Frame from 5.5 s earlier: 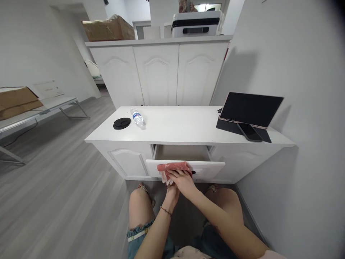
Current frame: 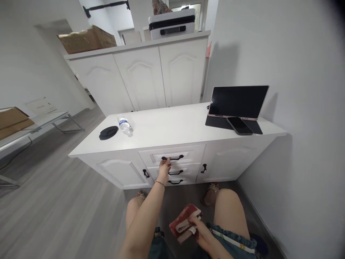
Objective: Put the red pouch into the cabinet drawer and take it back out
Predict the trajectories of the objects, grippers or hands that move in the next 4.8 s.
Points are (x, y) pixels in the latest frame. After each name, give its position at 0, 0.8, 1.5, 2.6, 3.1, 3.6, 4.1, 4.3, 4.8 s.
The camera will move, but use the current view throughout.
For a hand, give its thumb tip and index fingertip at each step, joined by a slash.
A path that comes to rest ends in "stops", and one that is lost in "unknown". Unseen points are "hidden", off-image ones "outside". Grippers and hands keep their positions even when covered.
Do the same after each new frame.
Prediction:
red cloth pouch with white lettering: (185, 222) (192, 205) (190, 206) hidden (200, 187) (177, 190) (169, 191) (166, 186) (166, 173)
white drawer with black handle: (175, 171) (175, 171) (175, 175) (176, 194) (177, 203) (176, 207) stops
left hand: (170, 157)/(167, 161) (173, 176)/(171, 177) (174, 175)/(172, 178) (175, 194)/(175, 197) (175, 205)/(175, 207) (175, 210)/(176, 211) (175, 210)/(175, 207) (176, 210)/(176, 209) (176, 210)/(177, 211)
right hand: (188, 219)/(189, 220) (192, 203)/(191, 200) (191, 200)/(189, 199) unknown

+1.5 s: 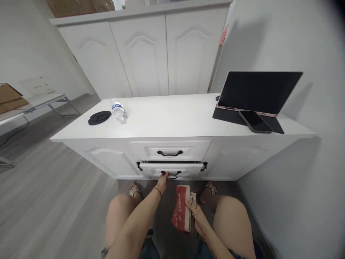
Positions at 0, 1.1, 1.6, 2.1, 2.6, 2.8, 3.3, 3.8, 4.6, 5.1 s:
red cloth pouch with white lettering: (183, 207) hidden (197, 187) (171, 187) (162, 187) (160, 181) (162, 168) (168, 167) (176, 174) (182, 179)
white drawer with black handle: (171, 170) (170, 192) (170, 202) (168, 207) (166, 206) (166, 206) (167, 206) stops
left hand: (169, 170)/(167, 174) (169, 192)/(168, 194) (167, 203)/(167, 205) (167, 209)/(168, 209) (167, 208)/(167, 205) (167, 209)/(168, 207) (168, 209)/(169, 209) unknown

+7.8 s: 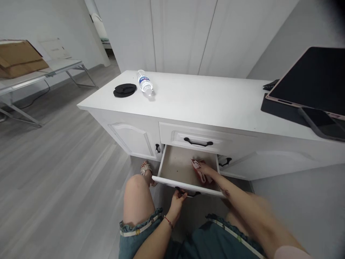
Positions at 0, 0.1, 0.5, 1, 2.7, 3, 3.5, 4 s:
red cloth pouch with white lettering: (203, 171) (206, 171) (225, 172) (223, 178) (186, 174) (199, 177) (211, 179) (205, 182)
white drawer with black handle: (189, 188) (188, 187) (190, 178) (190, 173) hidden (190, 172) stops
left hand: (187, 193)/(183, 192) (187, 192)/(183, 191) (189, 183)/(185, 182) (189, 176)/(185, 176) unknown

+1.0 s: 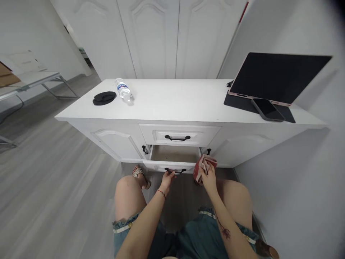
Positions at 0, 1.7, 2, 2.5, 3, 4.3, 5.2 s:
red cloth pouch with white lettering: (204, 167) (173, 170) (185, 171) (196, 171) (191, 175) (155, 171) (165, 170)
right hand: (201, 167)/(203, 162) (170, 177)/(165, 175) (183, 178)/(177, 174) (196, 178)/(192, 171) (189, 173)/(189, 170) (160, 171)/(160, 168) (176, 171)/(177, 168)

